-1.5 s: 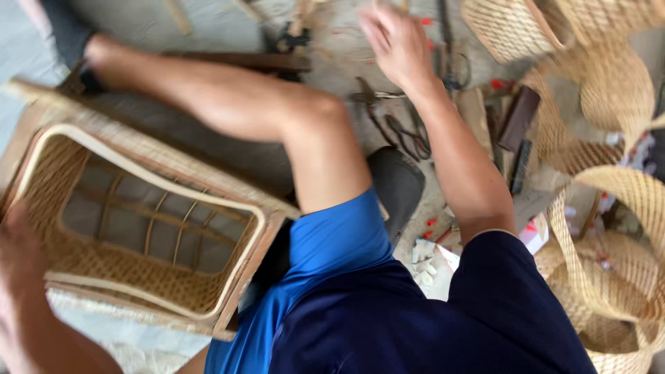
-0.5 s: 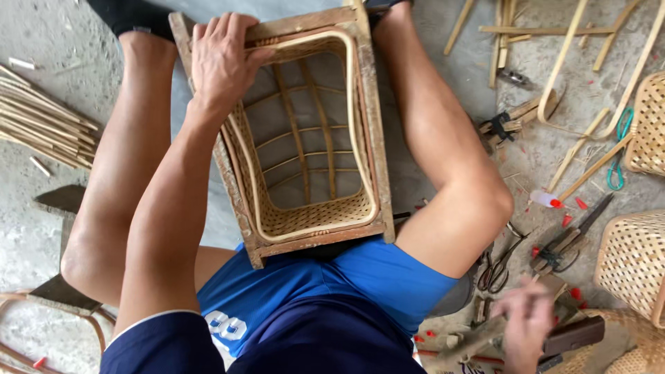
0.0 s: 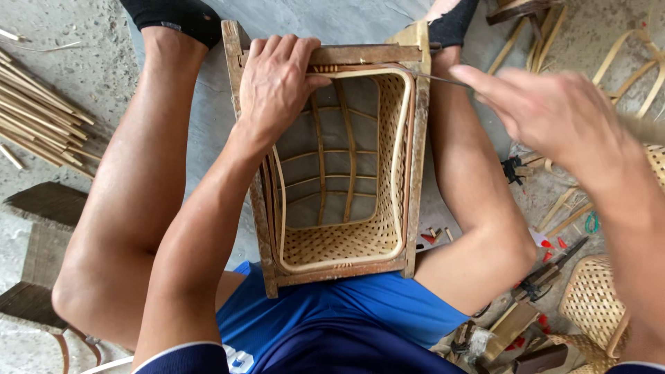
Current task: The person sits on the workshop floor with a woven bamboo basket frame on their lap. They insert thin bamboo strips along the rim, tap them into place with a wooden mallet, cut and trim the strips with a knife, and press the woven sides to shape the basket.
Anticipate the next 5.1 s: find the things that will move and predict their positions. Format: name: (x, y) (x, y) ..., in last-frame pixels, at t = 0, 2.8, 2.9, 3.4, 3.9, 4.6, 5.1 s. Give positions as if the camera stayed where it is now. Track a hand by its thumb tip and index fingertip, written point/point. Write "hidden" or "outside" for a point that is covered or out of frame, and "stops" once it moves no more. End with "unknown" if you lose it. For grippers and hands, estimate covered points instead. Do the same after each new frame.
woven bamboo basket in wooden frame: (330, 166) (327, 116) (325, 116) (325, 98) (332, 177) (312, 184) (267, 156)
long knife with wooden handle: (540, 104) hidden hidden hidden (505, 178) stops
left hand: (329, 79)/(311, 41) (317, 32)/outside (316, 30)/outside (325, 25)/outside (327, 81)/(317, 45) (294, 98)/(292, 75) (231, 87)/(228, 65)

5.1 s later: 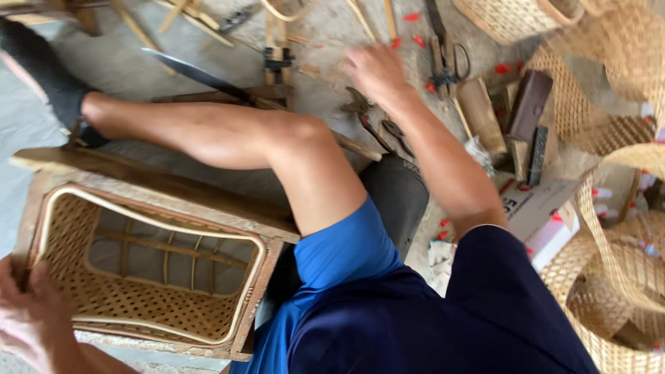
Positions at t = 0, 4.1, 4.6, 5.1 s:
woven bamboo basket in wooden frame: (151, 260) hidden hidden (155, 228)
metal cutting pliers: (364, 112) (88, 196) (96, 196) (291, 0)
right hand: (334, 70)/(334, 62) (104, 187)/(104, 185) (78, 190)/(109, 184) (300, 25)/(304, 30)

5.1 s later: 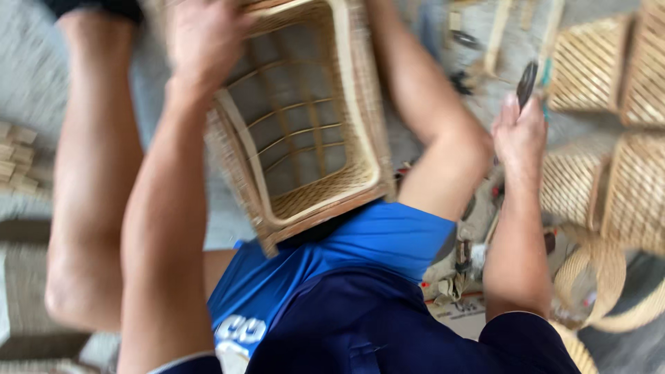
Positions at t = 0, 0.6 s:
woven bamboo basket in wooden frame: (289, 114) (243, 124)
metal cutting pliers: (524, 96) (452, 182)
left hand: (258, 13)/(246, 1) (188, 41)/(171, 17)
right hand: (495, 107)/(489, 110) (471, 104)/(471, 103)

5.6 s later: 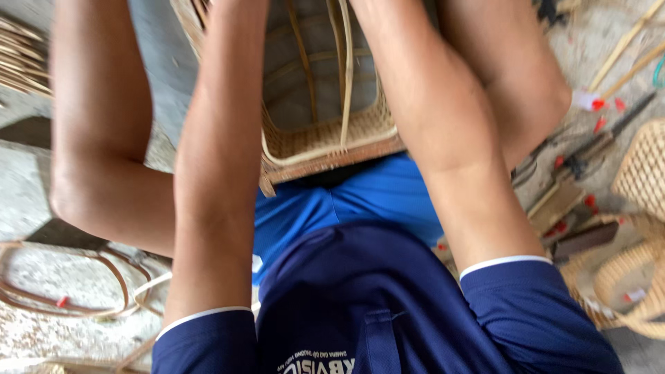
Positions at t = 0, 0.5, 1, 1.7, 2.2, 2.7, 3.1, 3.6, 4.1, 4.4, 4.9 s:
woven bamboo basket in wooden frame: hidden hidden (288, 43) (277, 25) (300, 63) (330, 91) (339, 108) (336, 115) (335, 119) (336, 117) (332, 107)
long knife with wooden handle: hidden hidden hidden hidden (573, 140) (518, 166) (485, 178) (464, 219) (476, 232) (477, 244) hidden

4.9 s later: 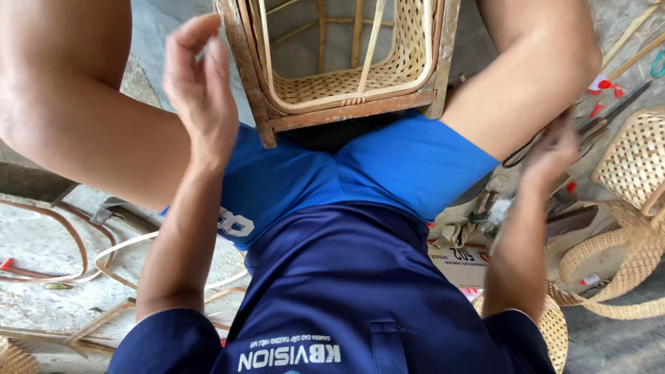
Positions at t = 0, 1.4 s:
left hand: (216, 41)/(207, 23) (295, 32)/outside
right hand: (574, 120)/(572, 103) (458, 49)/(451, 44)

